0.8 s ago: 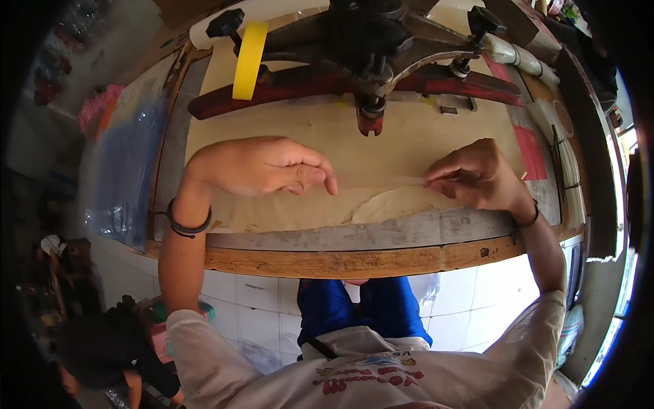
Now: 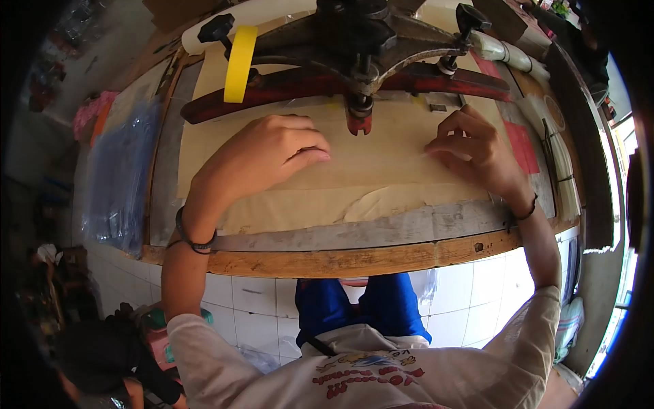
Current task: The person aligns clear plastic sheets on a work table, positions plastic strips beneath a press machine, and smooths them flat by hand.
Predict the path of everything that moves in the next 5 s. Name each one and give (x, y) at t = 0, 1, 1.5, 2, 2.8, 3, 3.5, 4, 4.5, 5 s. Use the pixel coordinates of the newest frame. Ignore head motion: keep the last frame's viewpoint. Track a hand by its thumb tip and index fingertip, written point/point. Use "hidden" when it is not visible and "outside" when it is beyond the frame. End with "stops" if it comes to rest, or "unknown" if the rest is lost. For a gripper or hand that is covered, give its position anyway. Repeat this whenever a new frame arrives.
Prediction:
clear plastic sheet: (378, 148) (378, 129) (369, 129) (368, 128) (373, 118) (375, 114) (377, 113) (375, 113) (377, 110) (380, 107)
left hand: (321, 157)/(319, 151) (320, 132)/(328, 125) (316, 128)/(325, 117) (323, 117)/(326, 112) (315, 123)/(323, 113) stops
right hand: (445, 154)/(436, 147) (442, 140)/(436, 135) (435, 139)/(429, 132) (435, 130)/(430, 122) (437, 128)/(430, 120) (437, 127)/(430, 119) (436, 127)/(430, 117) (436, 126)/(430, 117) (437, 124)/(432, 114) (434, 119)/(430, 110)

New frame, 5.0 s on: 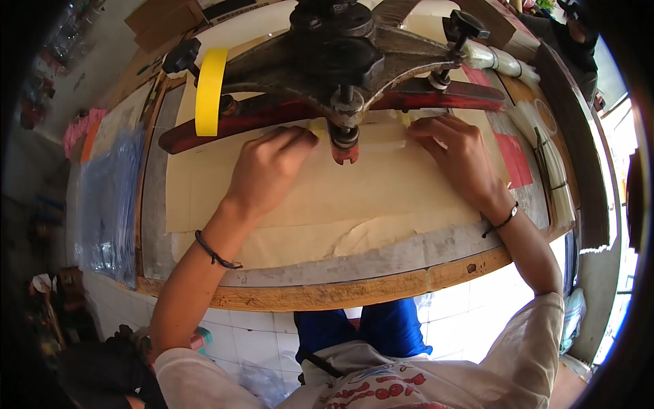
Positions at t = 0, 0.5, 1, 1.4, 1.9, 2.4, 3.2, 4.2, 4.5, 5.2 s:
clear plastic sheet: (366, 138) (366, 136) (363, 138) (365, 137) (365, 136) (368, 138) (369, 151) stops
left hand: (299, 151)/(309, 141) (300, 153)/(308, 144) (305, 149)/(310, 142) (303, 149)/(309, 141) (306, 147)/(309, 141) (300, 152)/(311, 144) (325, 304)/(281, 234) (285, 293)/(292, 252) (286, 294)/(294, 252) (286, 293)/(300, 263)

